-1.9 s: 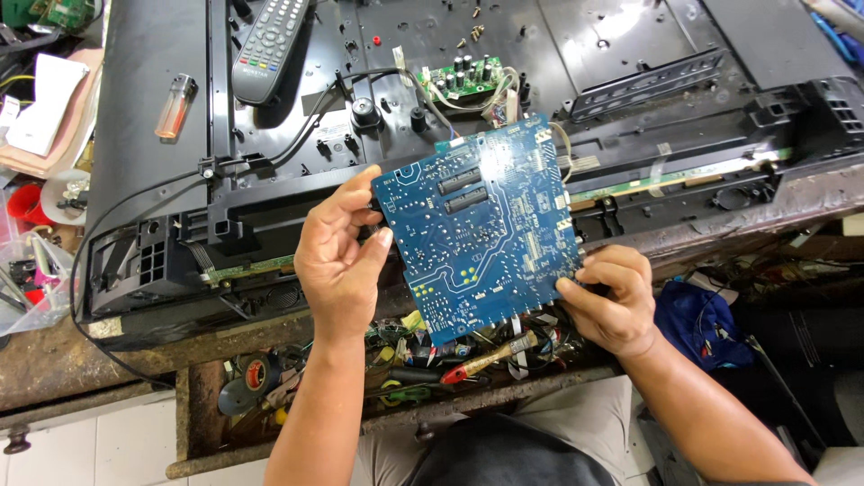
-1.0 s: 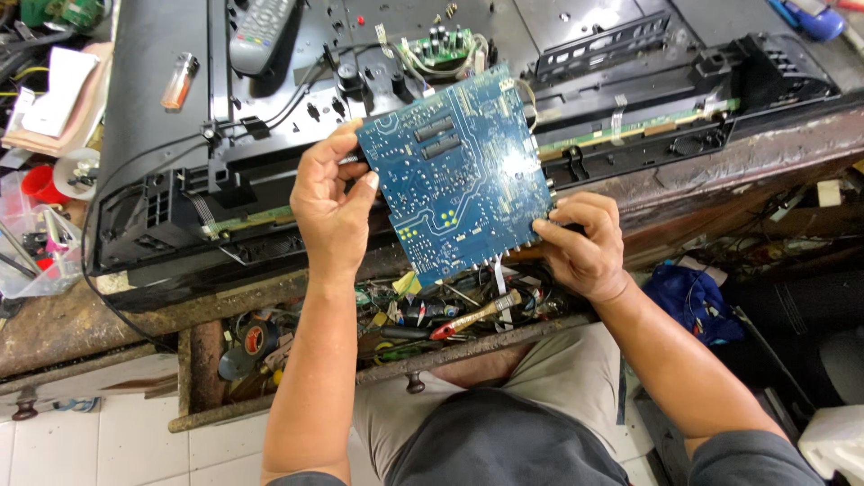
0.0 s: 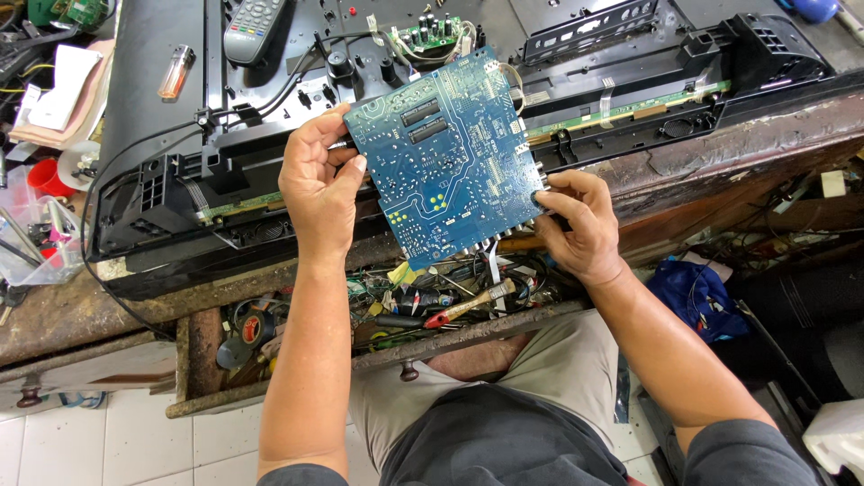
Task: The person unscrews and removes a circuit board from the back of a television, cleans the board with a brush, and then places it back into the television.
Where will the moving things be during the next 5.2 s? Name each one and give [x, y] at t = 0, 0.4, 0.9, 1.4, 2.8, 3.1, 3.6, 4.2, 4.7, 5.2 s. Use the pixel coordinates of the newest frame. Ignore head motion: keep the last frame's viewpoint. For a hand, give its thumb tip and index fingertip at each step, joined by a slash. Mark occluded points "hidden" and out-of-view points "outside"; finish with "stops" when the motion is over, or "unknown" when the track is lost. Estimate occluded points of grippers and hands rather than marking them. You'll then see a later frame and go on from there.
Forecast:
wooden brush with red handle tip: [470, 304] [470, 304] [470, 304] [464, 307] [443, 147] [446, 135] [427, 174] [421, 169] [495, 128] [452, 121]
left hand: [369, 165]/[343, 127] [368, 163]/[342, 126] [369, 164]/[342, 126] [368, 162]/[342, 124] [439, 267]/[380, 211] [438, 266]/[382, 209] [441, 268]/[375, 204] [436, 267]/[381, 203] [431, 268]/[377, 201] [420, 264]/[373, 199]
right hand: [537, 217]/[542, 201] [538, 216]/[544, 200] [536, 216]/[542, 201] [497, 306]/[481, 296] [424, 186]/[433, 178] [432, 203]/[440, 196] [426, 206]/[442, 198] [427, 207]/[440, 205] [454, 147]/[457, 132] [429, 150]/[424, 133]

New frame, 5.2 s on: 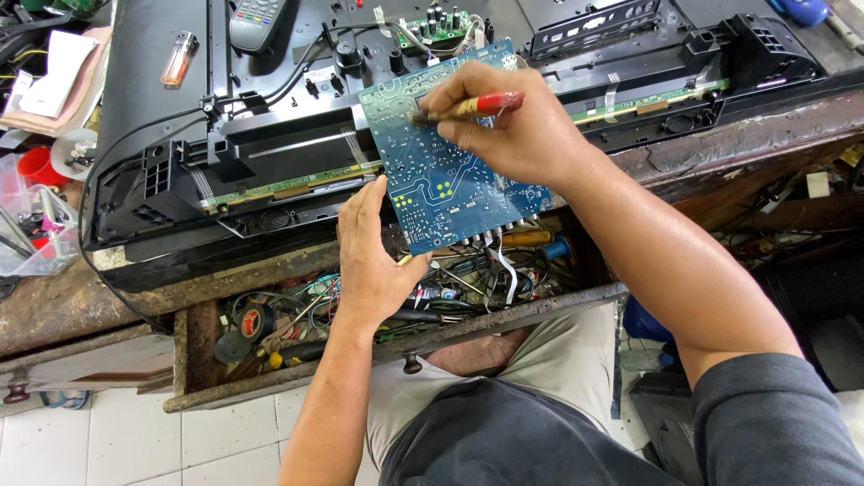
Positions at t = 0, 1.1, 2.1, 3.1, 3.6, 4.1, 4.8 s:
blue circuit board: [456, 149] [457, 149] [458, 155] [425, 81] stops
wooden brush with red handle tip: [467, 108] [454, 304] hidden [489, 252] stops
left hand: [426, 254]/[382, 187] [444, 261]/[387, 186] [442, 257]/[394, 196] [337, 149]/[345, 48] [330, 146]/[343, 45] [334, 156]/[340, 54] [342, 168]/[347, 63]
right hand: [443, 137]/[439, 119] [474, 303]/[478, 301] [557, 221]/[560, 198] [469, 233]/[473, 211] stops

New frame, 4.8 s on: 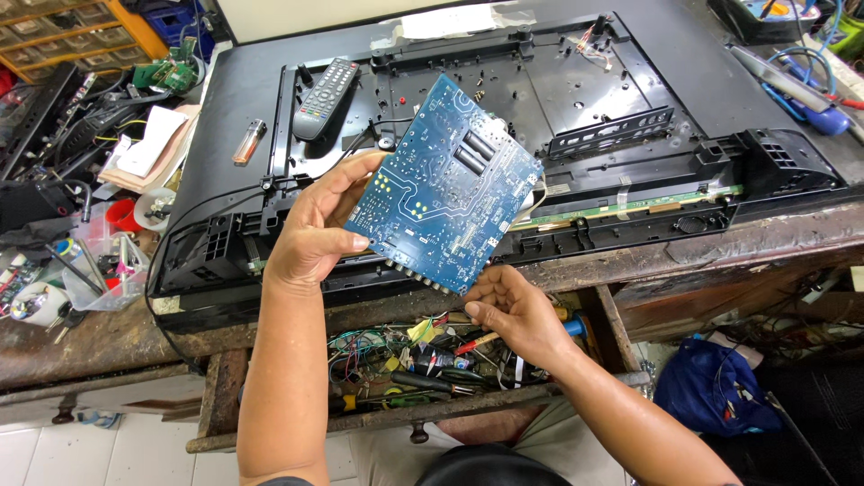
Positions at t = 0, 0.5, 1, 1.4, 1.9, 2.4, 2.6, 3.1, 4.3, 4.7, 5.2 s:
blue circuit board: [444, 186] [443, 191] [443, 190] [442, 192] [442, 194] [477, 203] [483, 189] [473, 100] [478, 75] [476, 77] [471, 71]
left hand: [365, 257]/[378, 171] [364, 260]/[376, 176] [364, 264]/[375, 178] [366, 265]/[377, 178] [370, 272]/[379, 181] [399, 270]/[397, 193] [400, 242]/[404, 182] [367, 102]/[399, 139] [402, 72]/[410, 124] [396, 72]/[409, 124] [384, 66]/[407, 113]
right hand: [474, 315]/[480, 291] [475, 314]/[480, 292] [473, 314]/[478, 293] [474, 316]/[480, 293] [475, 317]/[482, 295] [547, 279]/[564, 270] [565, 245]/[595, 218] [588, 74]/[598, 79] [601, 0]/[603, 36] stops

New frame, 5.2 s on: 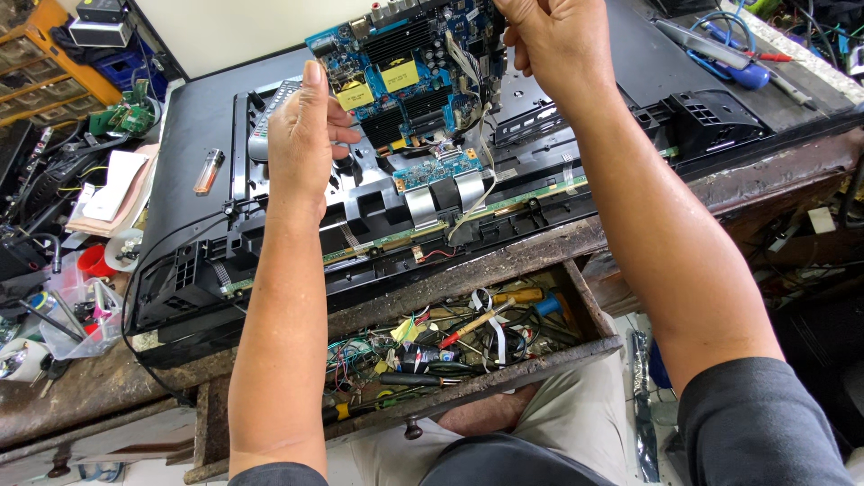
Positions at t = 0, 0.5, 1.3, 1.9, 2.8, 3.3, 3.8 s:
blue circuit board: [408, 74] [429, 112] [456, 215] [457, 229] [466, 237] [433, 232] [433, 232]
left hand: [311, 78]/[347, 120] [315, 144]/[362, 157] [412, 300]/[388, 254] [421, 310]/[391, 267] [427, 307]/[399, 266] unknown
right hand: outside/[510, 29] [525, 65]/[529, 68] [529, 267]/[529, 244] [529, 274]/[529, 253] [563, 254]/[562, 236] [780, 160]/[785, 153] outside

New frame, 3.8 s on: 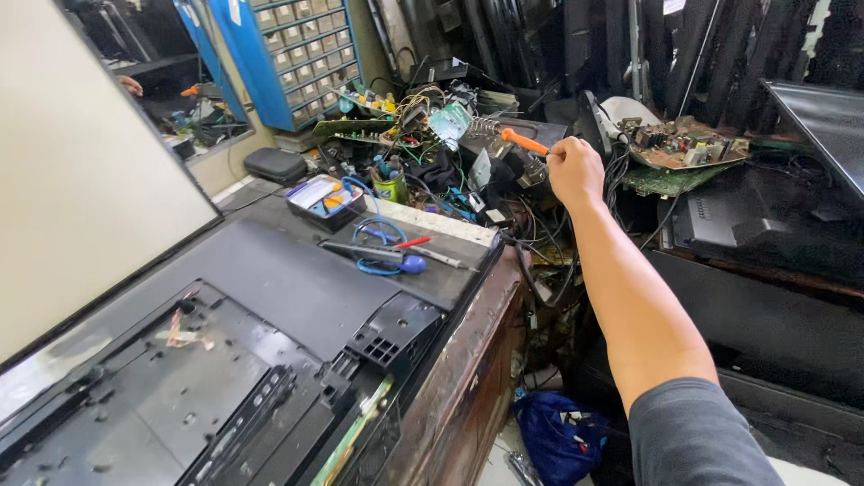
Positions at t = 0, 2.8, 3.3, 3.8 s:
orange soldering iron with coil holder: [520, 139] [432, 192] [464, 211] [499, 302]
right hand: [553, 163]/[550, 161] [446, 208]/[455, 220] [489, 216]/[506, 228] [513, 285]/[516, 281]

